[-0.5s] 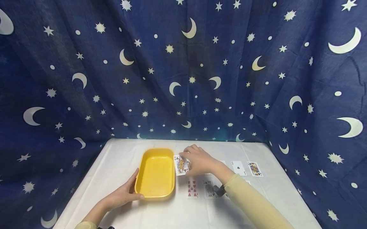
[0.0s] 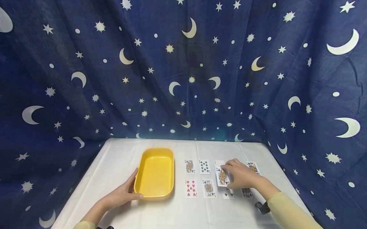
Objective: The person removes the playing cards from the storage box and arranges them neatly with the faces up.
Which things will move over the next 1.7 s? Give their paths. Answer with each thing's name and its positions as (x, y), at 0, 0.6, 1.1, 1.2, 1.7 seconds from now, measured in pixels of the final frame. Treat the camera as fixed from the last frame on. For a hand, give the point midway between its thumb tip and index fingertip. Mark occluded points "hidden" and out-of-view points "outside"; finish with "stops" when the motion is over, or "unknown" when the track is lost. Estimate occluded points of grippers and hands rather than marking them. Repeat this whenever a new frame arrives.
king of spades playing card: (223, 176) (256, 188) (263, 191) (263, 190) hidden
right hand: (226, 177) (260, 190) (269, 193) (269, 193) unknown

